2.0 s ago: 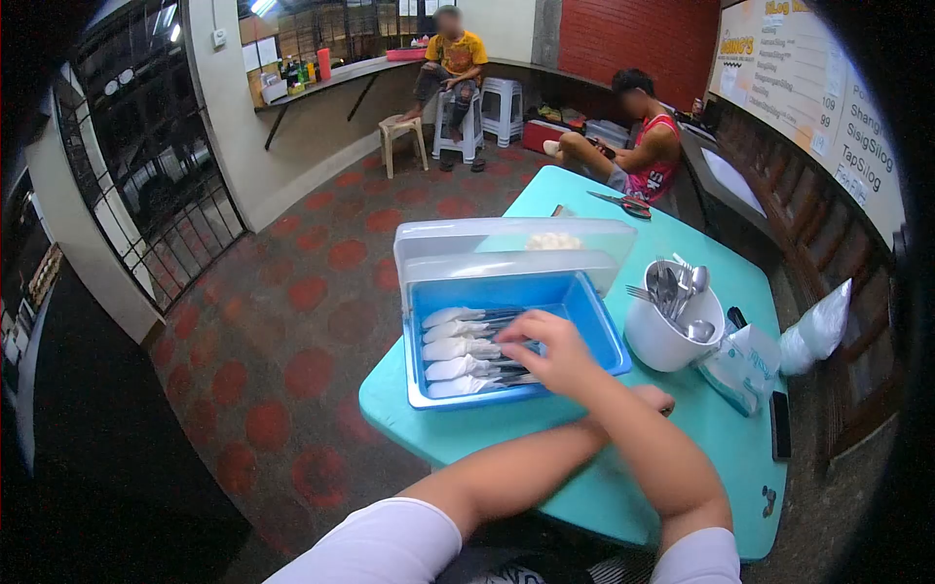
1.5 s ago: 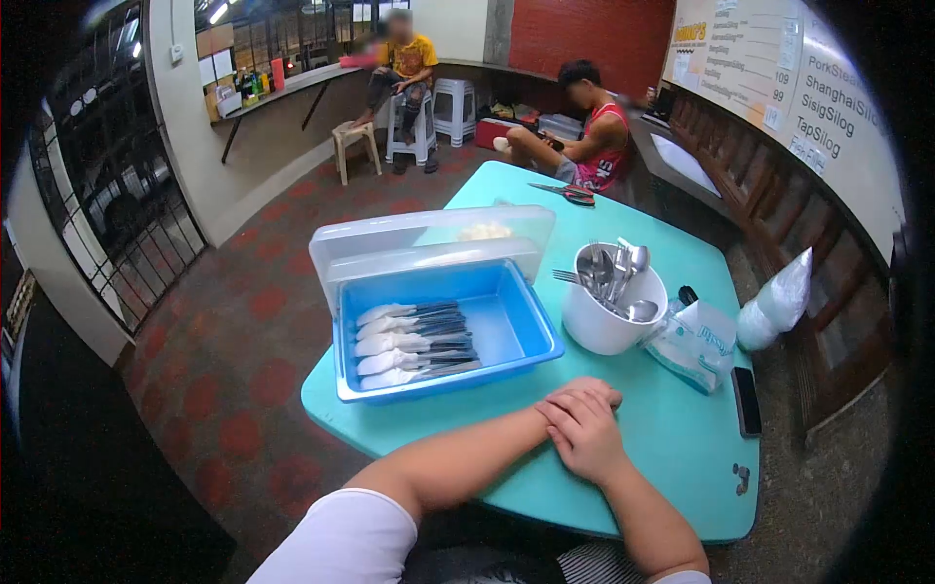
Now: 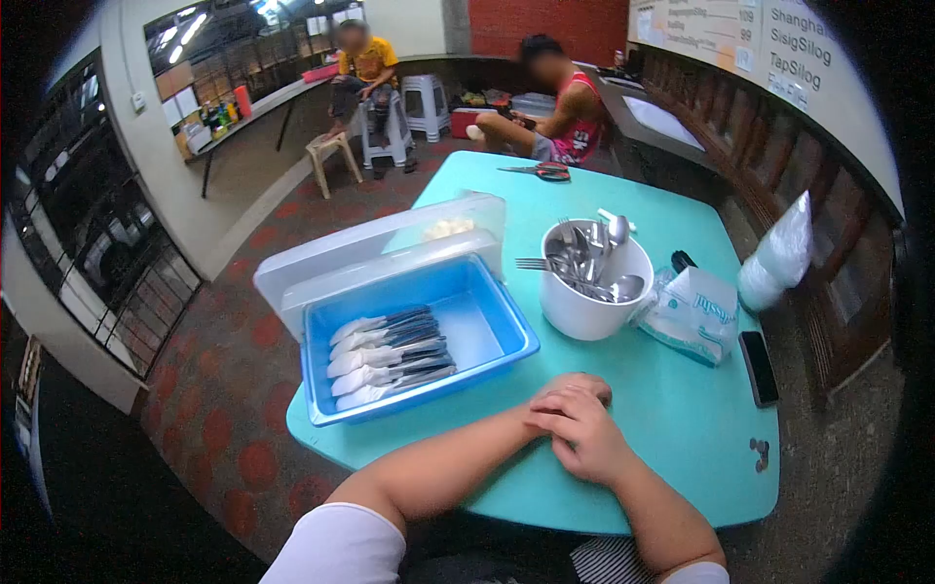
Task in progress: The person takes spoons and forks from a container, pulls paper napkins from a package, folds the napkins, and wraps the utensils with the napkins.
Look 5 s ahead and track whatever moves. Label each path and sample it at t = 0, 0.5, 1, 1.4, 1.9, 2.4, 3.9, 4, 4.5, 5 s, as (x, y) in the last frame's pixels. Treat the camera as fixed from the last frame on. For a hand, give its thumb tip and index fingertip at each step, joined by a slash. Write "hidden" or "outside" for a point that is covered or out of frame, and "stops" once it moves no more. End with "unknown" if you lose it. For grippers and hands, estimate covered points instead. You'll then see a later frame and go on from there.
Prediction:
metal spoon and fork pair: hidden hidden hidden hidden (645, 182) (617, 194) (601, 352) (596, 380) (571, 416) (594, 390)
left hand: (600, 411)/(598, 405) (598, 381)/(601, 379) (593, 374)/(596, 374) (594, 371)/(597, 371) unknown
right hand: (558, 434)/(534, 415) (675, 295)/(663, 290) (576, 257)/(573, 249) (577, 233)/(575, 225) (662, 140)/(648, 139) (617, 192)/(621, 188) (627, 307)/(641, 298) (614, 341)/(630, 331) (598, 372)/(609, 349) (580, 394)/(585, 365)

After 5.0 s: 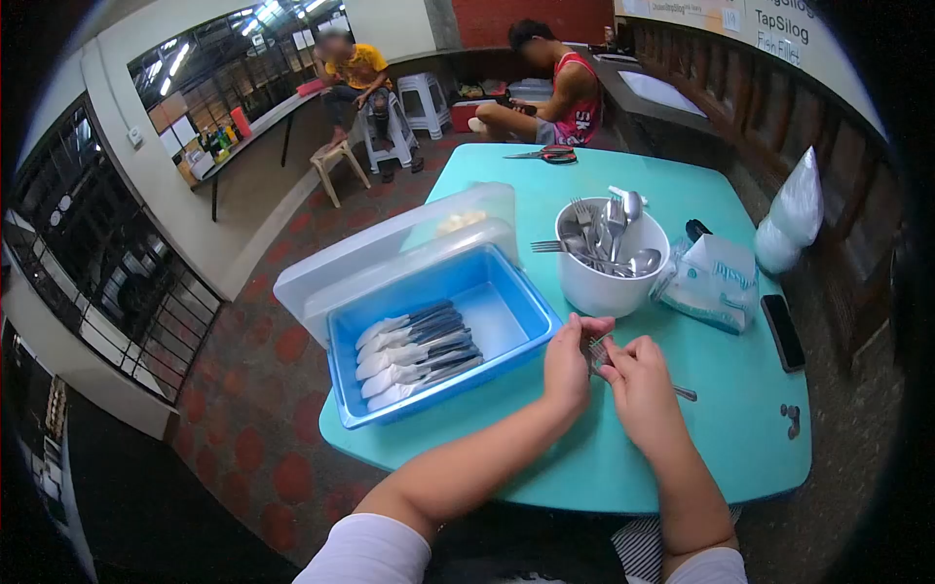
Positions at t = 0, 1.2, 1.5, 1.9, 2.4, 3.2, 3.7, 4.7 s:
metal spoon and fork pair: (621, 368) (608, 370) (599, 368) (589, 373) (590, 376) (794, 300) (802, 300) (807, 308)
white paper napkin: hidden hidden hidden hidden hidden hidden (744, 258) (807, 262)
left hand: (571, 314)/(601, 324) (572, 317)/(578, 345) (572, 312)/(572, 345) (576, 306)/(567, 345) (583, 304)/(575, 345) (729, 295)/(733, 286) (744, 236)/(747, 236) (777, 261)/(810, 210)
right hand: (607, 373)/(610, 343) (588, 374)/(594, 351) (596, 372)/(608, 376) (593, 369)/(593, 398) (595, 371)/(597, 398) (796, 303)/(784, 312) (802, 305)/(789, 309) (790, 300)/(793, 300)

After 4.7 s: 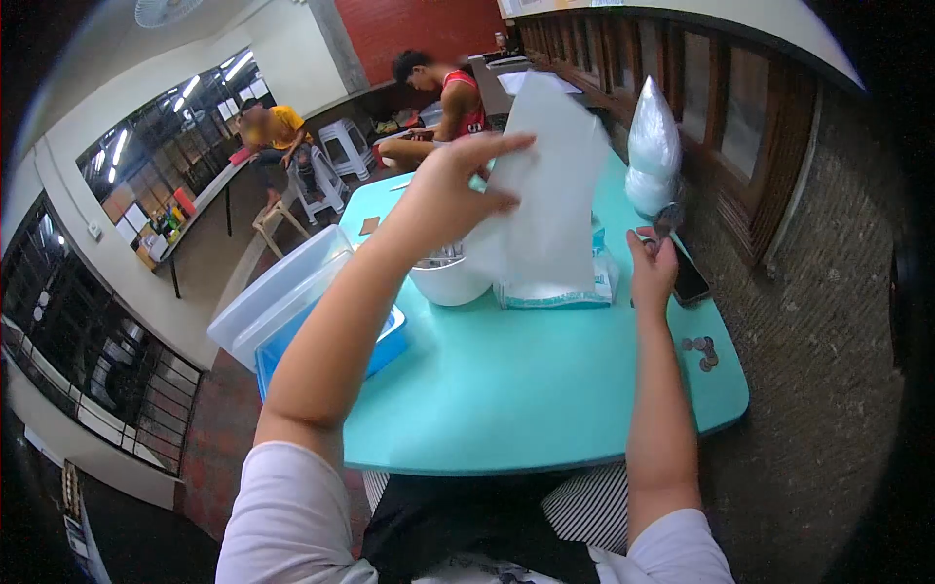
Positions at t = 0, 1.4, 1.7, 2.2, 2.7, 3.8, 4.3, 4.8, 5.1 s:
metal spoon and fork pair: (659, 234) (504, 341) (516, 331) (512, 338) (514, 340) (515, 342) (514, 342) (508, 347) (505, 349)
white paper napkin: (548, 190) (471, 402) (474, 405) (473, 403) (463, 407) (468, 410) (469, 410) stops
left hand: (504, 205)/(529, 142) (414, 404)/(420, 382) (413, 409)/(428, 400) (412, 409)/(426, 396) (409, 405)/(414, 390) (406, 416)/(420, 409) (407, 417)/(421, 408) (428, 403)/(418, 409) (441, 402)/(440, 393)
right hand: (630, 232)/(640, 231) (506, 354)/(505, 343) (520, 352)/(513, 343) (519, 360)/(511, 352) (510, 365)/(517, 358) (521, 357)/(517, 356) (521, 358)/(517, 357) (505, 363)/(518, 356) (498, 368)/(514, 357)

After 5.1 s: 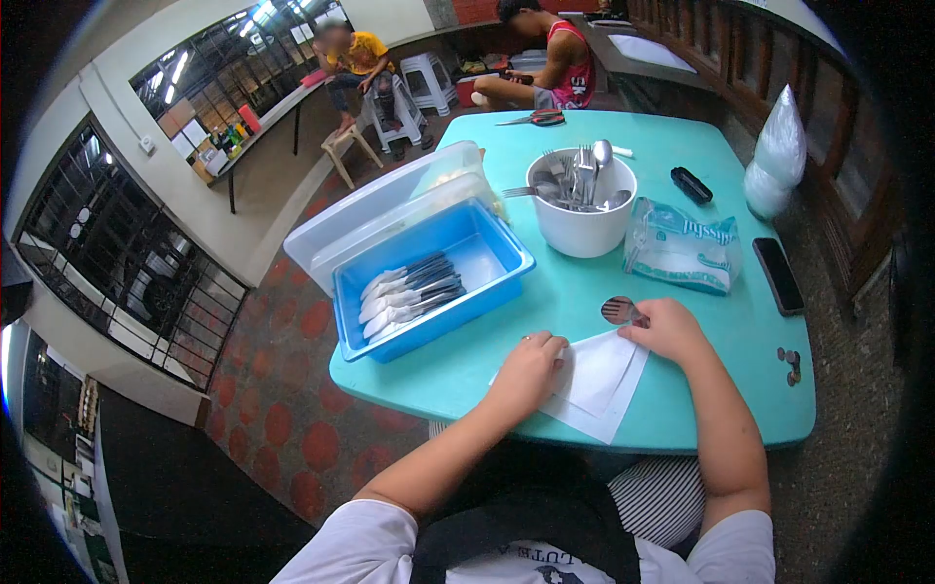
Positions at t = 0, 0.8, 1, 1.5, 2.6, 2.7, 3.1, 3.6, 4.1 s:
metal spoon and fork pair: (634, 317) (592, 348) (581, 368) (583, 364) (585, 368) (584, 370) (584, 370) (653, 340) (676, 320)
left hand: (561, 363)/(561, 352) (561, 372)/(570, 352) (563, 373)/(571, 355) (563, 373)/(575, 342) (493, 380)/(460, 346) (503, 377)/(478, 337) (545, 397)/(550, 355) (544, 400)/(551, 356) (567, 362)/(567, 345)
right hand: (626, 336)/(639, 327) (601, 355)/(590, 340) (593, 374)/(570, 342) (598, 370)/(580, 342) (593, 373)/(575, 340) (597, 374)/(579, 342) (599, 371)/(580, 341) (662, 351)/(649, 319) (663, 332)/(678, 315)

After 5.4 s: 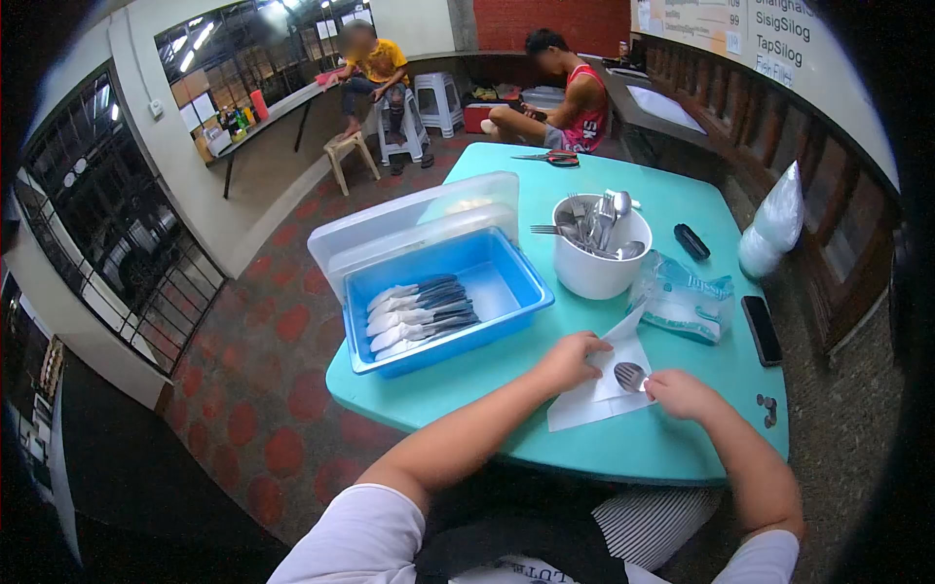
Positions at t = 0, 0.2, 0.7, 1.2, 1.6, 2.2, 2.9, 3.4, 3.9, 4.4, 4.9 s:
metal spoon and fork pair: (643, 383) (637, 386) (631, 386) (630, 379) (629, 377) (628, 377) (628, 377) (630, 377) (629, 378) (606, 340) (599, 341)
white paper napkin: (605, 381) (601, 386) (601, 382) (603, 381) (606, 387) (614, 378) (609, 378) (611, 377) (612, 378) (595, 325) (578, 325)
left hand: (597, 376)/(610, 349) (596, 378)/(609, 350) (599, 368)/(609, 316) (596, 354)/(590, 340) (608, 356)/(602, 356) (606, 369)/(602, 353) (603, 366)/(598, 360) (599, 370)/(589, 361) (597, 367)/(589, 360) (591, 322)/(587, 317) (583, 322)/(579, 316)
right hand: (647, 383)/(652, 397) (640, 388)/(645, 395) (637, 395)/(644, 403) (635, 386)/(642, 396) (634, 385)/(638, 389) (631, 382)/(637, 388) (632, 382)/(636, 387) (632, 382)/(636, 387) (632, 380)/(639, 385) (610, 343)/(613, 353) (601, 347)/(597, 363)

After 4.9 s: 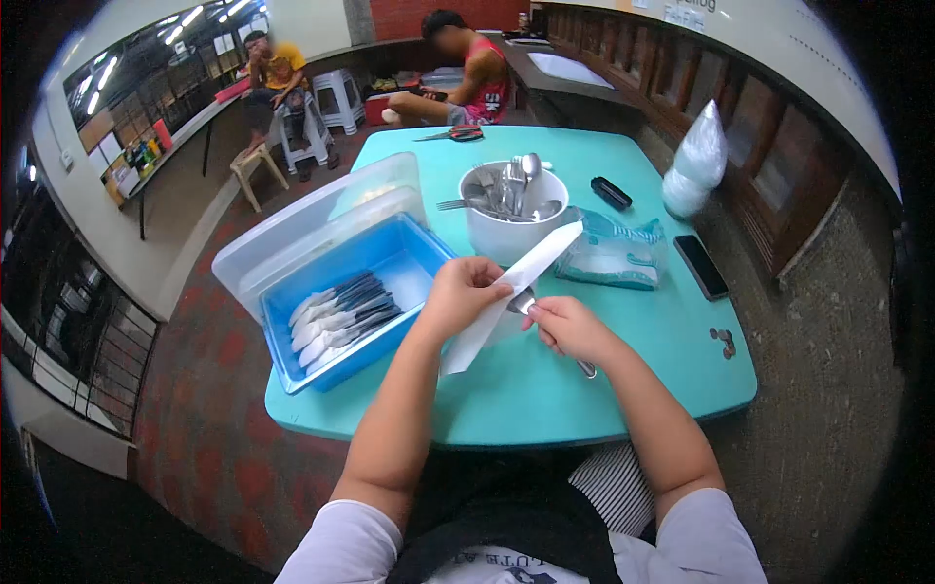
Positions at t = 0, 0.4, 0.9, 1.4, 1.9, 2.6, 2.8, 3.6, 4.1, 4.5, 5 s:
metal spoon and fork pair: (530, 308) (546, 321) (554, 326) (576, 363) (581, 377) (570, 388) (569, 391) (567, 370) (568, 353) (546, 326) (568, 319)
white paper napkin: (504, 296) (512, 296) (520, 300) (538, 345) (535, 364) (536, 365) (533, 369) (522, 359) (522, 358) (520, 349) (516, 316)
left hand: (508, 292)/(503, 287) (515, 294)/(510, 288) (521, 297)/(516, 288) (549, 331)/(551, 315) (551, 339)/(556, 324) (546, 352)/(552, 343) (547, 353)/(552, 344) (539, 338)/(540, 326) (541, 323)/(541, 316) (532, 311)/(537, 305) (507, 293)/(515, 289)
right hand: (533, 314)/(533, 331) (748, 457)/(745, 457) (813, 514)/(812, 523) (820, 436)/(811, 461) (541, 322)/(532, 300) (553, 341)/(560, 336) (558, 342)/(570, 336) (551, 330)/(549, 314) (550, 319)/(561, 316) (554, 317)/(551, 312) (578, 336)/(577, 333)

